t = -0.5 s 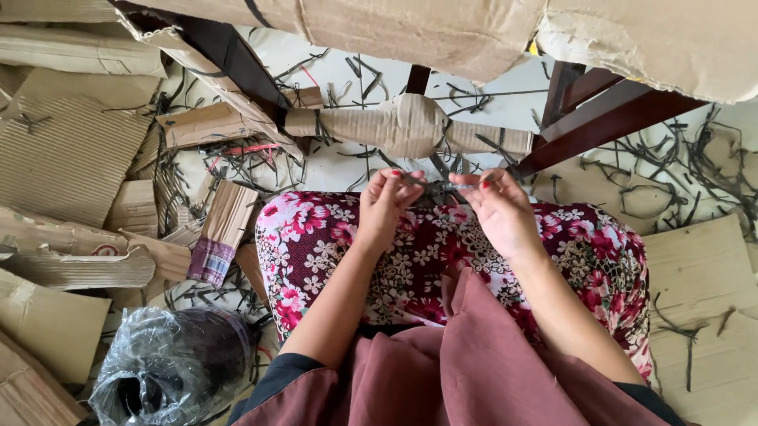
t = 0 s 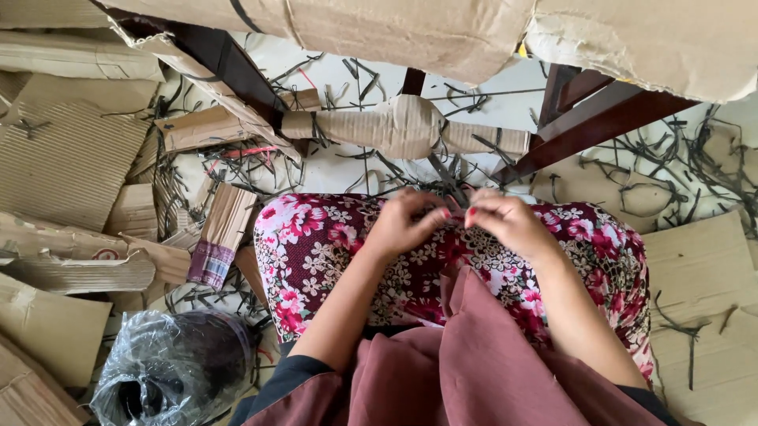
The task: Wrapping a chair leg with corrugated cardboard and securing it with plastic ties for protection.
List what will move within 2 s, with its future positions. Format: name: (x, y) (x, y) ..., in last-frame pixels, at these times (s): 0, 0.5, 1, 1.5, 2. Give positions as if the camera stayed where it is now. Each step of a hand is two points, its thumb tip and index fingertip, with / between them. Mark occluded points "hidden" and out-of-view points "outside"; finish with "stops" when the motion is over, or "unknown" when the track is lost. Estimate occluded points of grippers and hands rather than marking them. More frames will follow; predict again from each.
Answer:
black plastic tie strip: (458, 214) (461, 198) (529, 236) (588, 242) (466, 223)
left hand: (444, 215)/(442, 205) (430, 231)/(428, 201) (442, 257)/(436, 251) (426, 211)/(421, 227) (443, 222)/(441, 219)
right hand: (468, 210)/(465, 223) (481, 188)/(463, 197) (518, 248)/(522, 244) (618, 249)/(599, 258) (450, 207)/(446, 214)

